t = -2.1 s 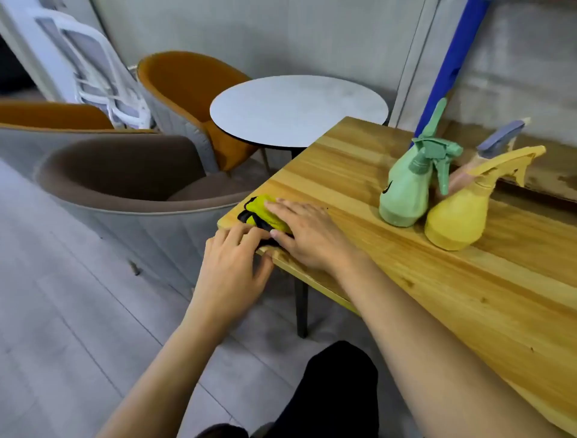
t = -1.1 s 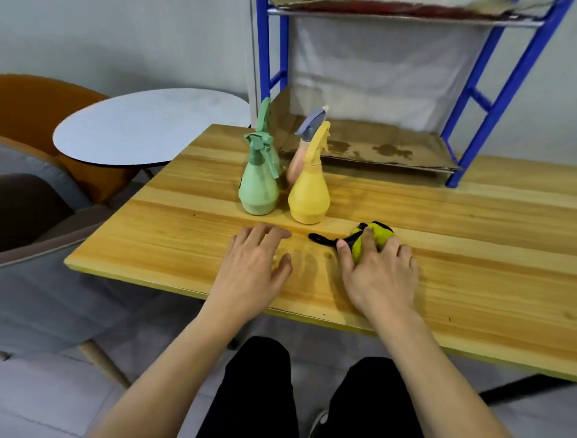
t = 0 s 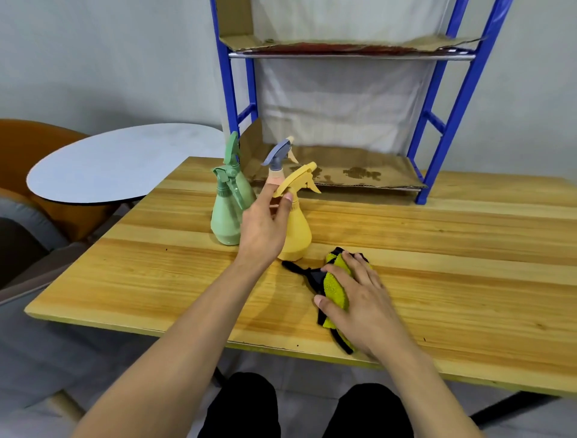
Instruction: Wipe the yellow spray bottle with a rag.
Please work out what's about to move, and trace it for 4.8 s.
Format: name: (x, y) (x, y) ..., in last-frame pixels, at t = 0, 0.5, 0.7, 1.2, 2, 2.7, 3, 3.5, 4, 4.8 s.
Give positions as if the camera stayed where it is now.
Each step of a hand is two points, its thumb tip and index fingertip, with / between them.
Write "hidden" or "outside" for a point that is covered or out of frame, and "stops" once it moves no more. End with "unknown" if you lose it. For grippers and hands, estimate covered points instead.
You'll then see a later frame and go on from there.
yellow rag with black trim: (334, 287) (381, 262) (370, 219) (344, 231) (300, 225) (310, 203) (303, 206) (324, 200) (345, 201) (348, 222)
yellow spray bottle: (294, 221) (306, 255) (313, 261) (311, 264) (312, 267) (317, 254) (317, 260) (317, 259) (315, 257) (312, 259)
left hand: (289, 193)/(288, 192) (302, 226)/(307, 227) (310, 233)/(316, 235) (313, 256)/(311, 235) (320, 281)/(305, 244) (321, 278)/(302, 239) (320, 278)/(302, 238) stops
right hand: (318, 293)/(323, 264) (393, 247)/(392, 239) (385, 206)/(379, 202) (372, 201)/(350, 224) (279, 229)/(294, 196) (278, 195)/(307, 183) (281, 189)/(309, 200) (303, 178)/(319, 199) (386, 175)/(354, 205) (380, 188)/(353, 220)

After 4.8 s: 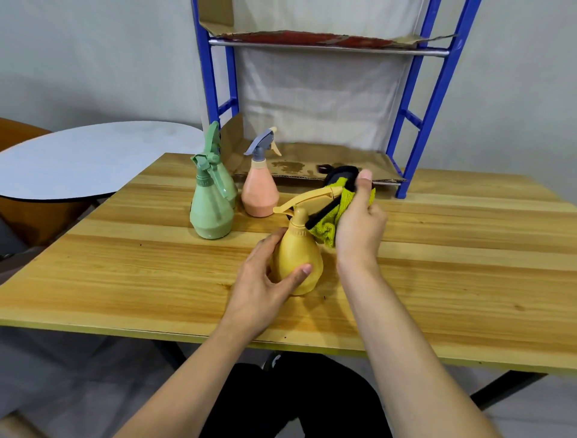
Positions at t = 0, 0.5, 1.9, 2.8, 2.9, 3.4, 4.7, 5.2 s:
yellow rag with black trim: (336, 206) (354, 170) (305, 253) (308, 248) (313, 267) (311, 267) (314, 251) (318, 269)
yellow spray bottle: (298, 249) (299, 247) (283, 249) (284, 244) (286, 242) (289, 242) (290, 246) (294, 243)
left hand: (312, 266)/(286, 221) (312, 264)/(293, 224) (289, 225)/(293, 217) (292, 223)/(285, 208) (291, 223)/(283, 209) (293, 221)/(284, 210) (299, 227)/(295, 211) (298, 225)/(292, 210)
right hand: (368, 170)/(341, 203) (393, 130)/(360, 164) (313, 230)/(316, 215) (312, 229)/(302, 219) (314, 241)/(303, 233) (312, 258)/(317, 236) (321, 237)/(317, 226) (323, 260)/(320, 240)

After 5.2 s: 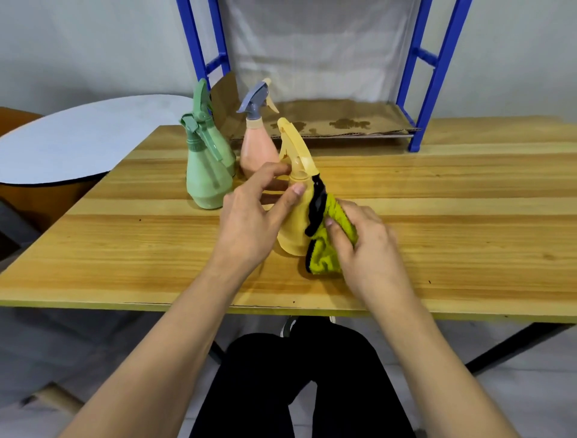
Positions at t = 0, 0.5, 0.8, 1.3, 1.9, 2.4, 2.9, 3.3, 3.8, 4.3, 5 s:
yellow rag with black trim: (325, 230) (358, 242) (367, 224) (337, 199) (332, 212) (328, 232) (336, 222) (337, 230) (340, 223) (337, 196) (349, 222)
yellow spray bottle: (297, 203) (301, 208) (311, 213) (305, 217) (300, 213) (300, 208) (300, 191) (304, 175) (305, 185) (297, 209) (308, 201)
left hand: (300, 182)/(292, 167) (293, 185)/(284, 172) (306, 201)/(292, 189) (294, 211)/(301, 191) (298, 202)/(296, 176) (297, 199)/(292, 177) (292, 179)/(288, 171) (294, 153)/(284, 142) (303, 170)/(288, 169) (307, 193)/(299, 179) (301, 184)/(292, 176)
right hand: (331, 219)/(326, 199) (347, 260)/(356, 216) (374, 219)/(379, 196) (322, 190)/(328, 174) (324, 205)/(329, 191) (324, 226)/(335, 208) (315, 222)/(340, 196) (352, 181)/(314, 193) (346, 183)/(338, 198) (322, 196)/(323, 185) (348, 190)/(348, 199)

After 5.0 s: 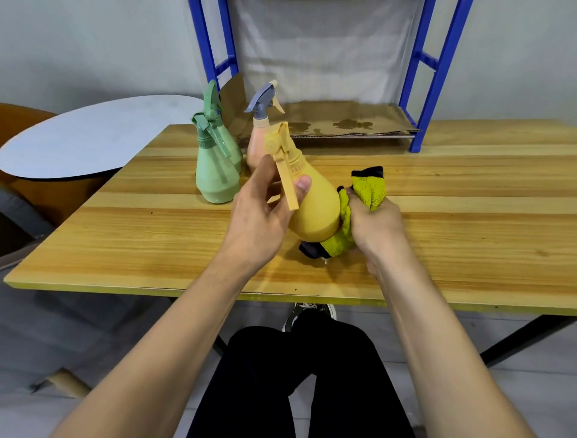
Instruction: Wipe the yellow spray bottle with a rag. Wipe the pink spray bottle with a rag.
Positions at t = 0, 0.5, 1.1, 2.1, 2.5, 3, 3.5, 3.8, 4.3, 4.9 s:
yellow rag with black trim: (348, 217) (333, 196) (343, 178) (374, 232) (422, 225) (418, 224) (385, 219) (342, 211) (342, 211) (348, 209)
yellow spray bottle: (308, 194) (302, 208) (295, 199) (335, 178) (394, 141) (423, 126) (399, 116) stops
pink spray bottle: (259, 141) (259, 141) (259, 141) (259, 141) (259, 141) (259, 141) (259, 141) (259, 141) (273, 133) (292, 176)
left hand: (303, 179)/(295, 171) (301, 191)/(295, 171) (307, 197)/(288, 177) (316, 205)/(292, 166) (376, 164)/(355, 140) (411, 143)/(389, 123) (333, 172)/(326, 154) (279, 149)/(260, 124) (273, 109)/(257, 91) (283, 126)/(287, 121)
right hand: (347, 186)/(348, 195) (316, 205)/(322, 180) (317, 187)/(343, 157) (365, 229)/(360, 208) (410, 223)/(413, 210) (409, 222)/(410, 208) (373, 217)/(375, 202) (326, 213)/(335, 192) (328, 214)/(335, 192) (328, 214)/(345, 193)

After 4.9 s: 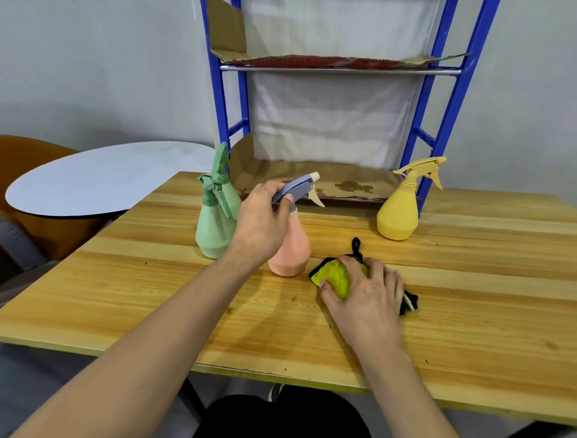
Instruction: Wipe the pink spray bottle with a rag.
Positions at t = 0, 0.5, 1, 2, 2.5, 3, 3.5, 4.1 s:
yellow rag with black trim: (346, 277) (358, 273) (369, 236) (357, 233) (357, 233) (261, 220) (266, 159) (273, 198)
pink spray bottle: (291, 238) (284, 263) (285, 265) (284, 264) (283, 266) (287, 264) stops
left hand: (286, 193)/(290, 188) (287, 234)/(277, 211) (287, 250)/(278, 235) (283, 247)/(277, 235) (277, 250)/(275, 232) (294, 287)/(269, 246) stops
right hand: (325, 281)/(344, 259) (351, 276)/(363, 249) (380, 225)/(393, 207) (350, 222)/(361, 212) (347, 211)/(358, 196) (255, 247)/(242, 198) (244, 151)/(263, 157) (256, 192)/(271, 195)

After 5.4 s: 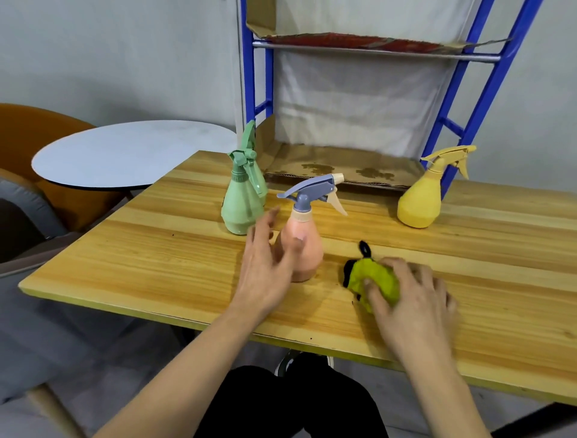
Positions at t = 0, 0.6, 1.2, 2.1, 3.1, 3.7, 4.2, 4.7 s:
yellow rag with black trim: (373, 282) (321, 238) (331, 268) (340, 267) (330, 255) (332, 271) (334, 270) (337, 253)
left hand: (309, 234)/(279, 206) (301, 208)/(305, 198) (305, 207)/(301, 198) (316, 206)/(304, 197) (303, 241)/(297, 211) (302, 240)/(292, 212) (315, 242)/(289, 223) (295, 244)/(298, 220)
right hand: (366, 281)/(380, 261) (321, 235)/(327, 208) (332, 260)/(330, 241) (342, 264)/(348, 241) (335, 251)/(333, 227) (337, 270)/(339, 246) (337, 269)/(338, 244) (340, 241)/(343, 217)

